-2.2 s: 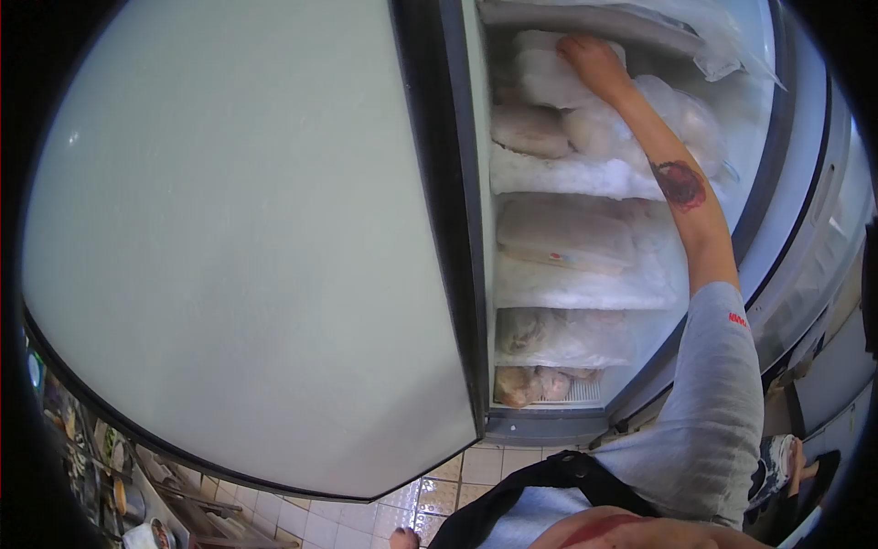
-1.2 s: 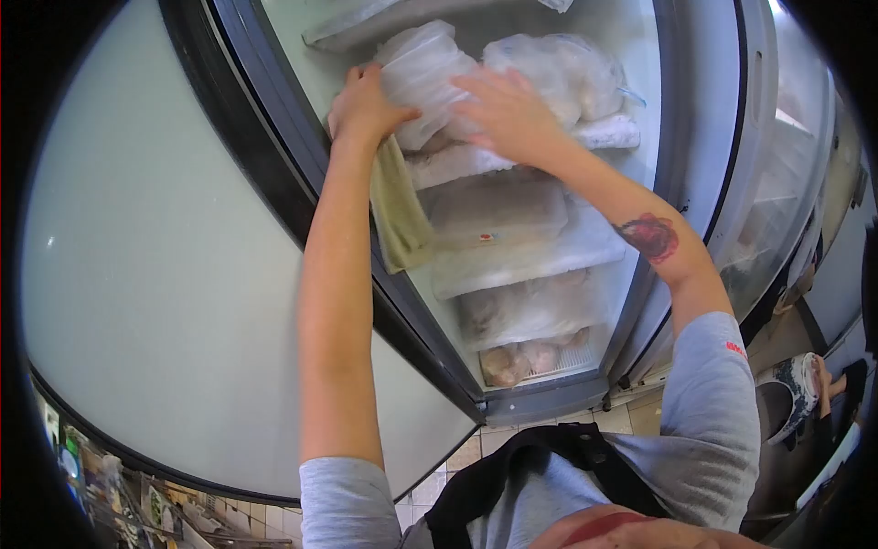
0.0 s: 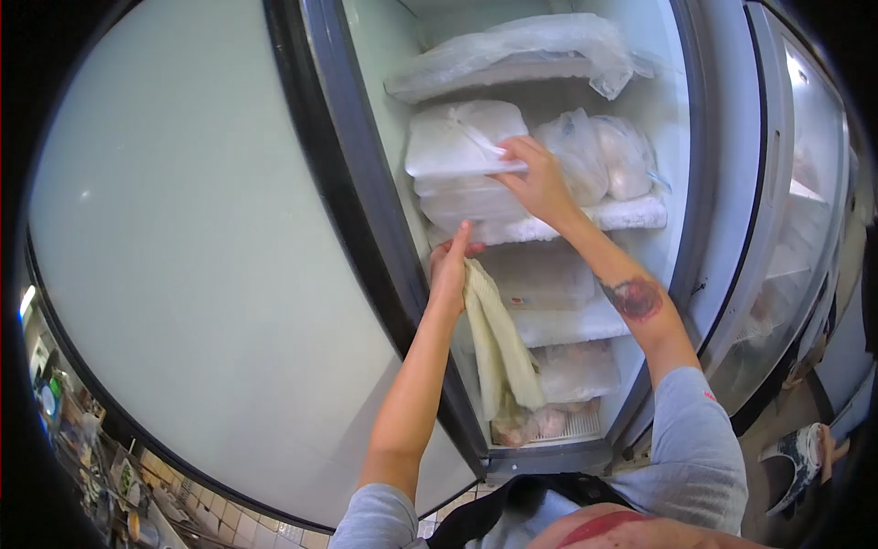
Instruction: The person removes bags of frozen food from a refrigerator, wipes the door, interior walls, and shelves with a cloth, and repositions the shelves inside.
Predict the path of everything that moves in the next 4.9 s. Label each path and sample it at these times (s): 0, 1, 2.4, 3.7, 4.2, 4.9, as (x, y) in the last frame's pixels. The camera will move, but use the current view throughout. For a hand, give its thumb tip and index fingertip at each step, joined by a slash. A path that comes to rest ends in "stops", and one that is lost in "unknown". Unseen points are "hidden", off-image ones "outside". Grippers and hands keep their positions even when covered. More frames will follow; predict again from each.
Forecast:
translucent white plastic food container: (468, 162) (439, 4) (562, 18) (560, 15) hidden hidden
pale green cleaning cloth: (499, 340) (441, 221) (443, 286) (489, 210) (477, 283) (282, 525)
freezer door with gray front and white lining: (206, 274) (206, 274) (206, 274) (206, 274) (206, 274) (307, 407)
left hand: (468, 225)/(467, 242) (421, 37)/(396, 69) (474, 91)/(444, 64) (484, 104)/(476, 57) (493, 180)/(495, 147) (233, 488)/(220, 497)
right hand: (498, 175)/(506, 156) outside outside (581, 22)/(534, 11) (508, 88)/(489, 63) (573, 457)/(568, 450)

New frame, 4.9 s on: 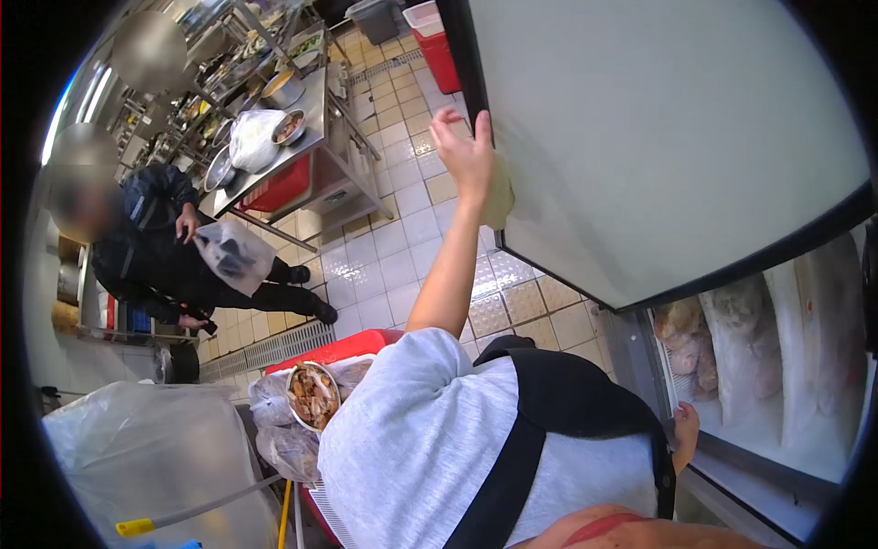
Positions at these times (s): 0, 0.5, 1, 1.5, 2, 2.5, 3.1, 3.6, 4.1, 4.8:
pale green cleaning cloth: (499, 192) (461, 205) (450, 422) (487, 518) (566, 420) (591, 319) (646, 160) (631, 100) (714, 73) (672, 46)
freezer door with gray front and white lining: (658, 137) (636, 141) (630, 259) (741, 461) (747, 448) (788, 358) stops
left hand: (487, 114)/(456, 109) (482, 134)/(466, 121) (467, 364)/(445, 340) (540, 500)/(545, 489) (581, 412)/(587, 389) (585, 291)/(590, 274) (648, 159)/(657, 157) (622, 92)/(628, 81) (485, 115)/(489, 112) (655, 31)/(657, 26)
right hand: (676, 411)/(681, 403) (645, 402)/(647, 390) (621, 462)/(621, 450) (580, 497)/(600, 466) (674, 482)/(678, 479) (654, 409)/(651, 412) (640, 232)/(636, 228) (636, 110)/(634, 103) (696, 73)/(719, 86) (658, 47)/(675, 47)

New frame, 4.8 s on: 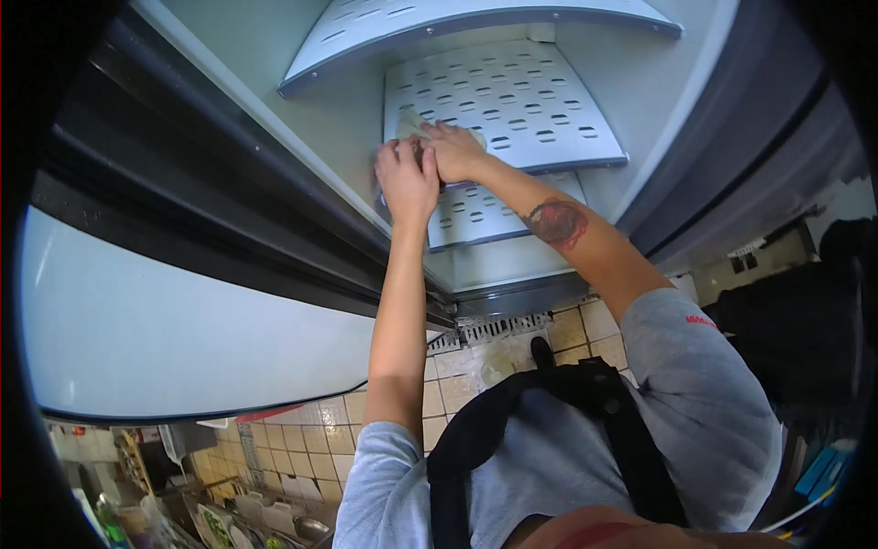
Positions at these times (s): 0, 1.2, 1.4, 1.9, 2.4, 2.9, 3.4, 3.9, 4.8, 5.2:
pale green cleaning cloth: (428, 135) (572, 67) (582, 43) (669, 90) (561, 52) (534, 39) (540, 36) (487, 51) (530, 134) (402, 170)
left hand: (430, 155)/(412, 142) (432, 161)/(392, 142) (426, 161)/(394, 148) (426, 164)/(402, 159) (426, 159)/(403, 152) (427, 156)/(406, 148) (424, 154)/(405, 148) (426, 155)/(405, 150) (455, 263)/(445, 239) (461, 330)/(457, 319)
right hand: (428, 158)/(427, 129) (544, 83)/(536, 73) (588, 52)/(587, 42) (669, 97)/(663, 62) (577, 52)/(582, 32) (562, 50)/(567, 31) (522, 39)/(527, 23) (485, 48)/(494, 31) (538, 145)/(544, 123) (410, 184)/(404, 172)

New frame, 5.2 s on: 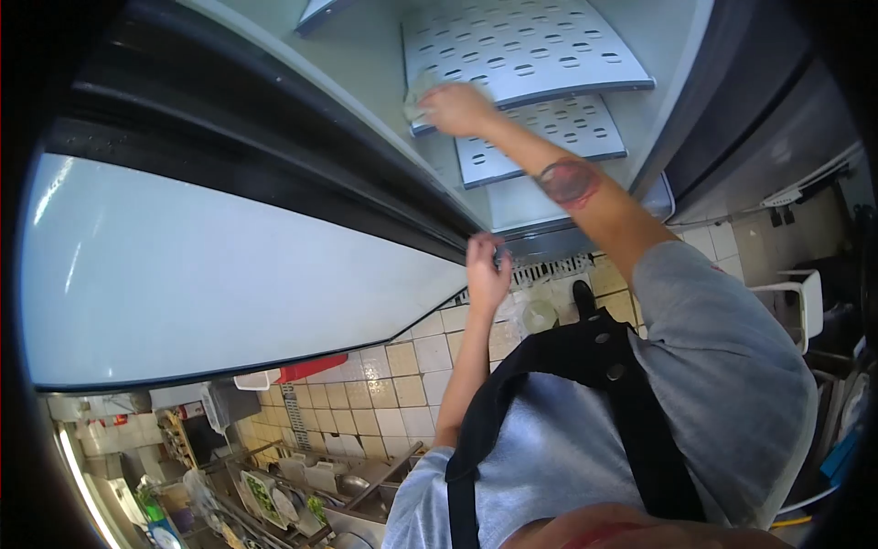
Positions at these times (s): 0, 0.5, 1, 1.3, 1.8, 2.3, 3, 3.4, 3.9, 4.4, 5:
pale green cleaning cloth: (428, 100) (575, 122) (572, 134) (571, 142) (567, 155) (597, 250) (620, 376) (514, 324) (502, 311) (489, 297) (588, 380)
left hand: (500, 255)/(495, 243) (457, 97)/(440, 84) (457, 98)/(438, 77) (457, 97)/(439, 77) (479, 114)/(457, 93) (585, 228)/(604, 232) (618, 352)/(624, 336) (541, 333)/(538, 333) (494, 312)/(484, 310) (512, 314)/(501, 294) (580, 375)/(569, 348)
right hand: (437, 113)/(431, 103) (562, 134)/(577, 115) (484, 99)/(486, 86) (461, 129)/(457, 118) (564, 166)/(566, 150) (603, 250)/(618, 243) (620, 366)/(603, 359) (496, 318)/(484, 311) (457, 283)/(460, 284) (494, 277)/(482, 261) (522, 360)/(523, 334)

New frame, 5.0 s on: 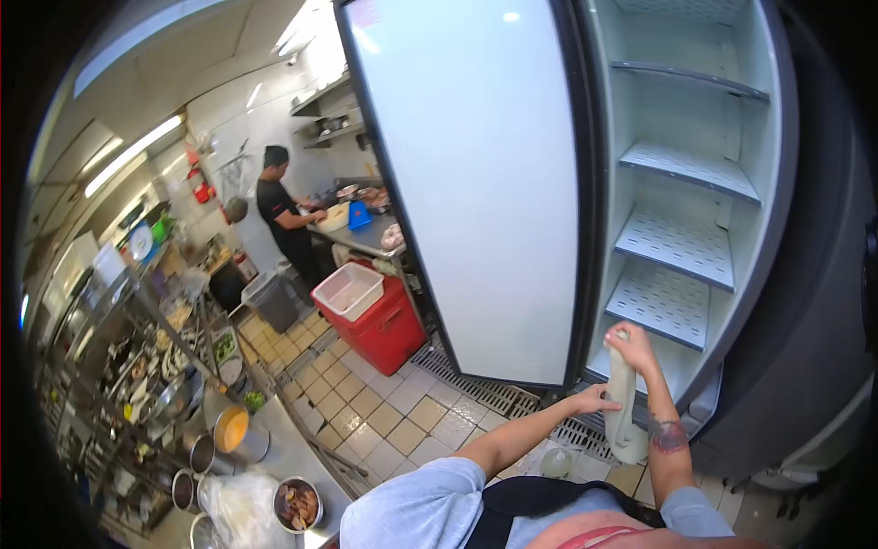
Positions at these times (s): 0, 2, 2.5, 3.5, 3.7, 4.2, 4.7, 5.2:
pale green cleaning cloth: (623, 405) (519, 85) (529, 244) (498, 229) (463, 175) (523, 368) (474, 271) (491, 303)
black-edged white refrigerator door: (487, 199) (468, 147) (462, 163) (476, 185) (495, 206) (498, 227) stops
left hand: (618, 403)/(618, 392) (379, 163)/(396, 162) (380, 163)/(399, 162) (375, 178)/(397, 174) (377, 181)/(397, 168) stops
right hand: (611, 337)/(617, 331) (512, 27)/(529, 11) (546, 227)/(564, 244) (506, 219)/(528, 227) (458, 162)/(463, 148) (534, 369)/(541, 370) (462, 255)/(482, 260) (492, 292)/(503, 294)

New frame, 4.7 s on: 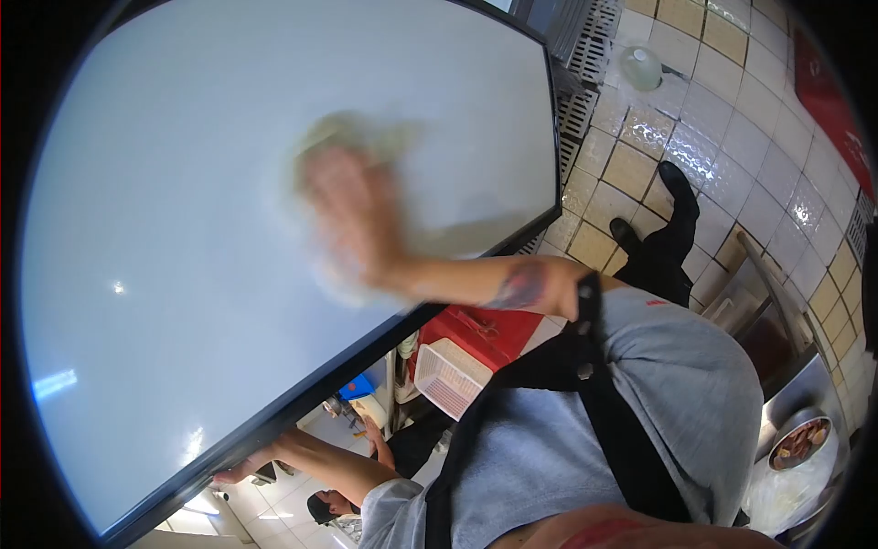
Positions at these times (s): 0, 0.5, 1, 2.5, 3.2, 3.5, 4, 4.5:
pale green cleaning cloth: (343, 199) (428, 141) (447, 137) (433, 299) hidden outside hidden hidden
black-edged white refrigerator door: (281, 206) (289, 199) (241, 197) (257, 177) (243, 141) stops
left hand: (214, 476)/(193, 443) (215, 485)/(189, 452) (217, 482)/(196, 441) (218, 468)/(202, 417) outside outside unknown
right hand: (307, 247)/(303, 182) (399, 146)/(398, 114) (426, 136)/(439, 106) (395, 277)/(385, 297) outside unknown

